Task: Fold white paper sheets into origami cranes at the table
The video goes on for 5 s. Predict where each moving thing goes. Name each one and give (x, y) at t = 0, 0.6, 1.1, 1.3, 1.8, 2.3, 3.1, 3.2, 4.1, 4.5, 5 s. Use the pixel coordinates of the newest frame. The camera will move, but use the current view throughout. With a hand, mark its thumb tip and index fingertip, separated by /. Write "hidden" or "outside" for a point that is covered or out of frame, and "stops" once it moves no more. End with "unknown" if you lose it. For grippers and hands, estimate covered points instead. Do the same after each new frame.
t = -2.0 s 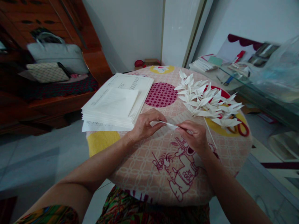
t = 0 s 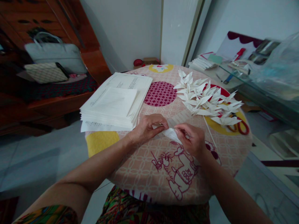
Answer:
partly folded white paper: (172, 134) (167, 131) stops
left hand: (166, 127)/(167, 129) (161, 125)/(163, 124) (160, 129)/(168, 131) (162, 137)/(168, 134) (162, 135)/(165, 135) (162, 136)/(164, 137) (163, 135)/(164, 136) (162, 134)/(163, 136) (160, 132)/(161, 133) (159, 134)/(163, 134) (160, 134)/(162, 135)
right hand: (177, 130)/(174, 131) (171, 133)/(170, 133) (169, 136)/(168, 136) (168, 139)/(168, 137) (170, 138)/(170, 139) (169, 138)/(171, 139) (169, 137)/(170, 139) (170, 137)/(171, 140) (177, 135)/(177, 140) (178, 136)/(180, 141) (186, 134)/(181, 136)

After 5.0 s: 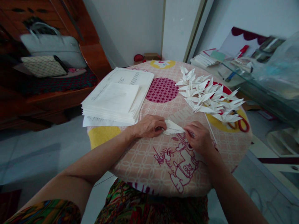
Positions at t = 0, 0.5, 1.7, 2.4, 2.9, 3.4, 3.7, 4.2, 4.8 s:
left hand: (161, 130)/(164, 132) (162, 130)/(164, 132) (164, 127)/(162, 128) (163, 126)/(163, 126) (162, 127)/(164, 127) (165, 128)/(164, 126) stops
right hand: (187, 130)/(183, 132) (178, 132)/(176, 133) (172, 129)/(173, 132) (172, 128)/(173, 131) (169, 127)/(172, 130) (170, 127)/(172, 130) (170, 128)/(172, 130) (177, 131)/(175, 132) (181, 129)/(179, 128)

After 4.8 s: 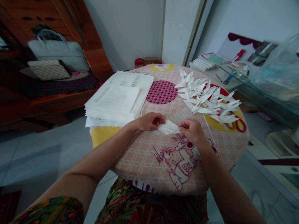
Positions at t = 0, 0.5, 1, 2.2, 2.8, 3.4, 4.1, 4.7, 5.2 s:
partly folded white paper: (169, 128) (169, 128) (170, 126) (172, 117) (166, 127) stops
left hand: (157, 128)/(163, 125) (165, 126)/(166, 121) (167, 120)/(167, 112) (173, 118)/(170, 122) (166, 126)/(160, 126) (164, 126)/(168, 127) (165, 132)/(167, 130) (166, 130)/(165, 132) (162, 129)/(161, 130)
right hand: (180, 129)/(178, 129) (176, 128)/(176, 127) (177, 125)/(177, 127) (169, 126)/(171, 131) (175, 130)/(170, 129) (171, 132)/(167, 132) (171, 132)/(170, 134) (170, 131)/(168, 134) (173, 128)/(171, 132)

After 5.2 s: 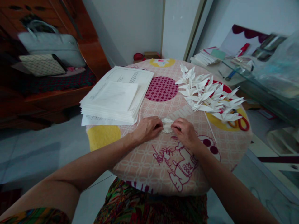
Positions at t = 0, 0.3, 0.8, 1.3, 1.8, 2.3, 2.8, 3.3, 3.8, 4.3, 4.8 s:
left hand: (161, 128)/(161, 129) (163, 127)/(162, 128) (164, 126)/(160, 128) (166, 129)/(166, 128) (167, 127)/(164, 128) (162, 126)/(159, 128) (162, 126)/(162, 127) (163, 128)/(169, 130) stops
right hand: (173, 127)/(171, 131) (172, 126)/(172, 130) (172, 125)/(172, 129) (173, 128)/(173, 132) (174, 126)/(173, 130) (174, 125)/(173, 129) (172, 125)/(173, 128) (178, 126)/(174, 126) (177, 126)/(176, 129) (175, 127)/(175, 128) (179, 122)/(176, 123)

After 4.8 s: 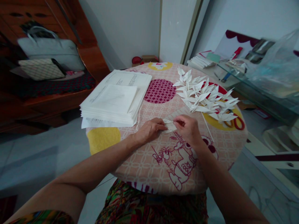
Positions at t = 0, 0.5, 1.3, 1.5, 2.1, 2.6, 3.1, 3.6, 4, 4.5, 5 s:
partly folded white paper: (169, 126) (166, 126) (165, 126) (164, 126) (164, 127) (164, 126) (168, 108) (168, 118) (169, 118) (172, 123) (172, 125)
left hand: (161, 128)/(168, 131) (161, 127)/(161, 125) (155, 128)/(160, 125) (153, 128)/(159, 125) (164, 122)/(163, 119) (166, 124)/(159, 123) (166, 108)/(164, 112) (170, 118)/(166, 120) (173, 119)/(168, 123) (177, 125)/(169, 127) (177, 126)/(168, 128)
right hand: (177, 123)/(174, 124) (168, 128)/(169, 128) (169, 128)/(169, 128) (169, 128)/(169, 128) (169, 128)/(169, 128) (170, 126)/(170, 127) (170, 111)/(170, 115) (170, 115)/(171, 119) (172, 113)/(176, 120) (181, 110)/(181, 117) (183, 110)/(181, 112)

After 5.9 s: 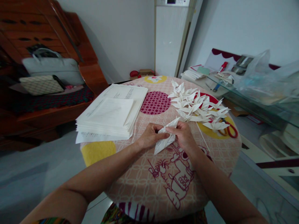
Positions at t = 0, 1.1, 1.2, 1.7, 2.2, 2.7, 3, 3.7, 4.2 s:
partly folded white paper: (166, 135) (163, 125) (163, 125) (168, 123) (162, 132) (165, 133) stops
left hand: (172, 136)/(167, 138) (166, 124)/(165, 124) (166, 124)/(165, 124) (162, 120)/(159, 123) (152, 118)/(154, 117) (160, 137)/(164, 137) (161, 141)/(165, 140) (161, 134)/(161, 136) (160, 133)/(158, 135)
right hand: (166, 129)/(168, 128) (164, 127)/(166, 130) (165, 127)/(166, 129) (167, 125)/(168, 128) (167, 136)/(165, 137) (169, 138)/(168, 143) (168, 139)/(168, 142) (169, 134)/(169, 138) (168, 134)/(169, 137)

